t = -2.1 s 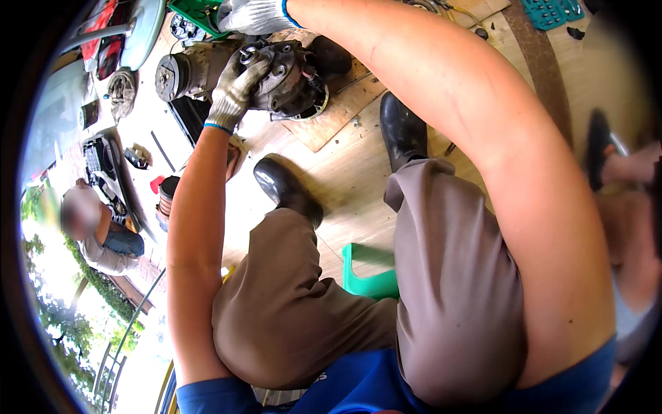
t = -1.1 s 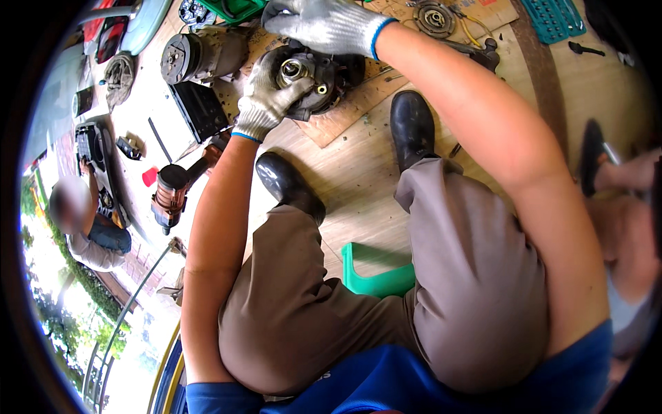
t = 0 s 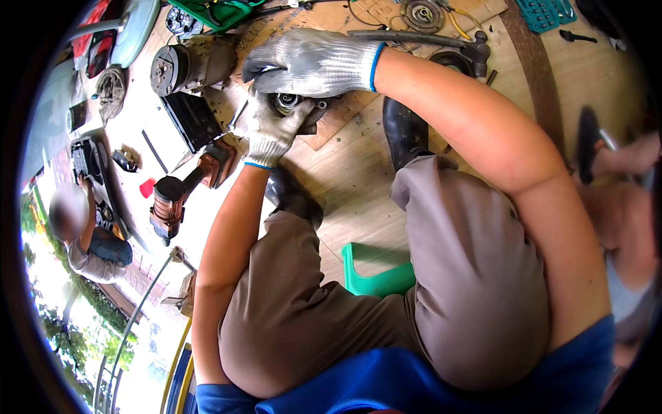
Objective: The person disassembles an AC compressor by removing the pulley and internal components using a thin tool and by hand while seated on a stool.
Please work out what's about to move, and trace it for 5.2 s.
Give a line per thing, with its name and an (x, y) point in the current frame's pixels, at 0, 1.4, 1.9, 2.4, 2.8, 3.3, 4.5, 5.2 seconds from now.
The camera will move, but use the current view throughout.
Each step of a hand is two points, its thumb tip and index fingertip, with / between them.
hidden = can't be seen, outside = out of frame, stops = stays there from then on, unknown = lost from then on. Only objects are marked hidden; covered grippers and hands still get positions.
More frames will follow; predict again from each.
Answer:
AC compressor body: (295, 106) (305, 94) (307, 95) (308, 92) (305, 95) (309, 89) (302, 93) (305, 94)
left hand: (312, 104)/(280, 78) (322, 110)/(280, 64) stops
right hand: (257, 86)/(250, 76) (294, 66)/(299, 59) (292, 60)/(293, 54) (292, 64)/(296, 52) (295, 66)/(300, 60) (323, 18)/(328, 9) (286, 55)/(285, 47) (271, 68)/(271, 50)

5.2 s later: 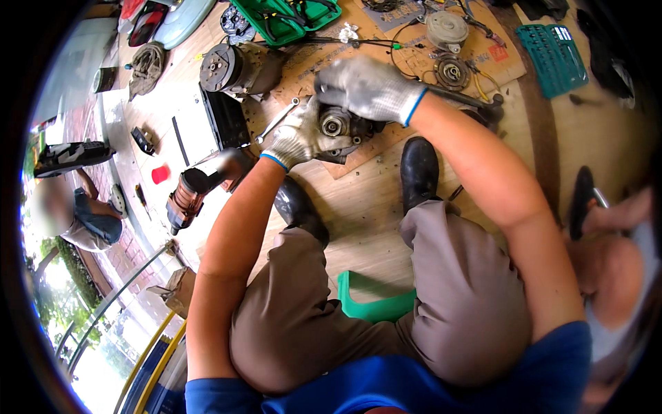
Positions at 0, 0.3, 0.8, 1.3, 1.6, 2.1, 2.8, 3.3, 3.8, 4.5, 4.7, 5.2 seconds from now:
AC compressor body: (339, 126) (342, 126) (333, 124) (332, 108) (336, 100) (276, 130) (131, 255) (245, 241) (249, 260) (258, 244) (243, 245) (205, 298)
round metal compressor end cover: hidden hidden hidden hidden (333, 133) (333, 133) (333, 133) (333, 133) (336, 123) (349, 136) (345, 140) (255, 330)
left hand: (351, 147)/(325, 91) (345, 142)/(335, 91) (336, 143)/(332, 93) (341, 112)/(332, 74) (340, 85)/(338, 78) (219, 134)/(253, 102) (162, 281)/(113, 210) (237, 245)/(223, 209) (236, 255)/(227, 228) (249, 253)/(242, 221) (246, 258)/(237, 229) (197, 311)/(172, 284)
right hand: (322, 97)/(323, 80) (404, 69)/(406, 65) (362, 155)/(362, 164) (356, 151)/(357, 155) (373, 129)/(374, 131) (333, 100)/(337, 99) (300, 218)/(315, 157) (381, 119)/(405, 94) (319, 149)/(305, 111) (328, 120)/(342, 99) (330, 102)/(346, 109) (401, 6)/(251, 35)

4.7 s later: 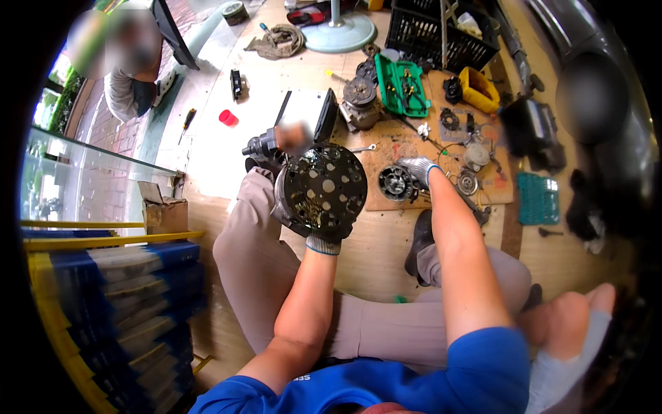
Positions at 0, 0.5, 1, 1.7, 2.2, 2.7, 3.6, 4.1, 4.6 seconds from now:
AC compressor body: (321, 189) (319, 178) (322, 186) (331, 183) (329, 182) (330, 187) (336, 184) (330, 191) (323, 193)
round metal compressor end cover: (396, 183) (447, 154) (444, 184) (421, 181) (403, 191) (396, 184) (381, 197) (375, 187) (363, 193)
left hand: (312, 200)/(329, 176) (292, 185)/(312, 150) (308, 183)/(318, 150) (352, 192)/(330, 160) (291, 191)/(312, 157) (324, 203)/(317, 160) (369, 200)/(337, 160) (344, 204)/(333, 158) (328, 209)/(323, 161)
right hand: (396, 159)/(400, 170) (493, 123)/(472, 113) (485, 152)/(468, 141) (466, 163)/(467, 132) (463, 165)/(461, 133) (462, 169)/(471, 130) (427, 174)/(441, 137) (431, 168)/(441, 128) (417, 181)/(438, 136)

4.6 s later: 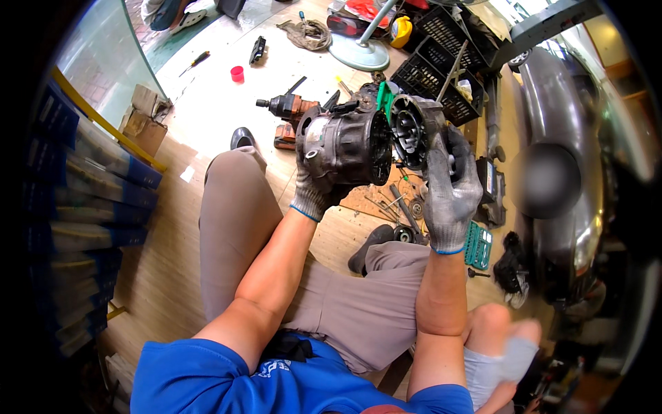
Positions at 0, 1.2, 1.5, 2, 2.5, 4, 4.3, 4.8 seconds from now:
AC compressor body: (345, 147) (342, 141) (358, 140) (366, 138) (363, 138) (353, 160) (354, 157) (353, 153)
round metal compressor end cover: (416, 132) (402, 127) (410, 123) (417, 123) (413, 123) (403, 166) (406, 160) (402, 155)
left hand: (349, 158)/(353, 126) (308, 137)/(344, 119) (301, 132)/(346, 117) (314, 132)/(347, 120) (306, 130)/(347, 118) (298, 145)/(349, 129) (316, 150)/(350, 127) (373, 168)/(372, 133)
right hand: (434, 148)/(450, 131) (399, 160)/(430, 133) (414, 152)/(431, 131) (411, 159)/(434, 138) (408, 158)/(431, 137) (416, 189)/(426, 148) (407, 195)/(425, 152) (406, 181)/(420, 139)

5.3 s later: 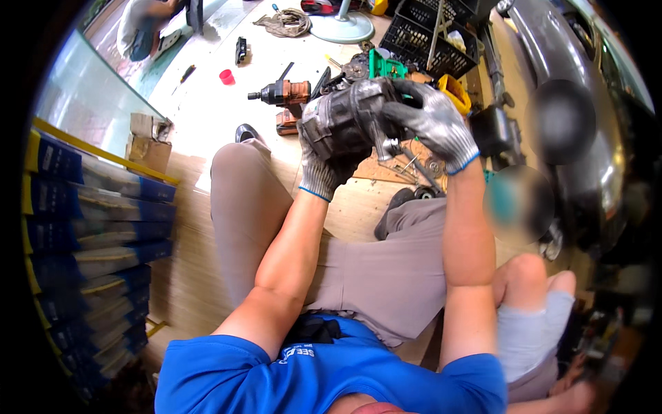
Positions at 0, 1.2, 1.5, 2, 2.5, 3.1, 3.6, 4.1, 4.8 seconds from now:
AC compressor body: (336, 124) (339, 126) (334, 125) (286, 141) (324, 149) (314, 138) (328, 117) (346, 122) (359, 123)
round metal compressor end cover: (376, 112) (367, 113) (353, 115) (281, 135) (309, 171) (306, 129) (308, 108) (360, 111) (405, 114)
left hand: (373, 143)/(363, 105) (320, 119)/(340, 109) (312, 123)/(333, 109) (299, 126)/(304, 108) (314, 128)/(338, 134) (314, 128)/(344, 125) (325, 115)/(364, 104) (304, 118)/(329, 93) (325, 112)/(361, 99)
right hand: (382, 108)/(388, 90) (366, 97)/(370, 92) (386, 91)/(377, 81) (445, 67)/(431, 61) (445, 76)/(435, 63) (440, 92)/(432, 80) (399, 101)/(387, 88) (416, 99)/(417, 86) (396, 136)/(415, 95)

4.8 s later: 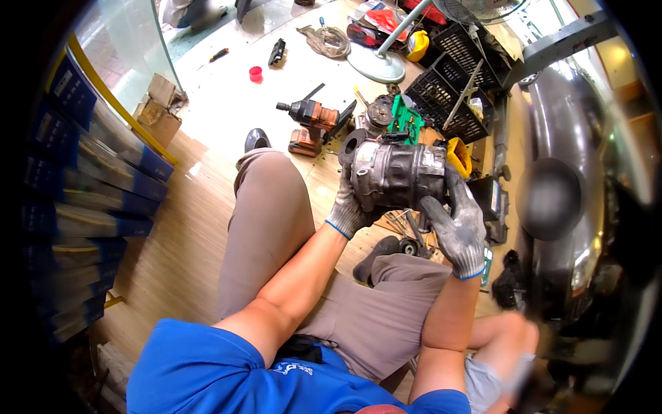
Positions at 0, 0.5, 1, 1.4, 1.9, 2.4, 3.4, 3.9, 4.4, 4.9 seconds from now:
AC compressor body: (388, 174) (385, 173) (386, 180) (385, 180) (361, 159) (354, 160) (373, 178) (364, 159) (371, 163) (362, 161)
round metal compressor end cover: (431, 178) (428, 178) (427, 188) (420, 185) (373, 152) (359, 145) (403, 180) (366, 145) (375, 144) (366, 151)
left hand: (357, 152)/(393, 150) (352, 150)/(392, 151) (371, 163)/(401, 158) (374, 169)/(397, 165) (348, 161)/(372, 151) (342, 159)/(373, 155) (368, 169)/(385, 158) (358, 163)/(391, 158) (364, 168)/(397, 164) (354, 164)/(382, 157)
right hand: (423, 198)/(447, 165) (423, 207)/(460, 155) (417, 203)/(455, 156) (453, 183)/(448, 162) (441, 168)/(445, 135) (441, 156)/(444, 135) (456, 179)/(450, 164) (456, 158)/(458, 139) (472, 159)/(471, 130) (461, 165)/(457, 139)

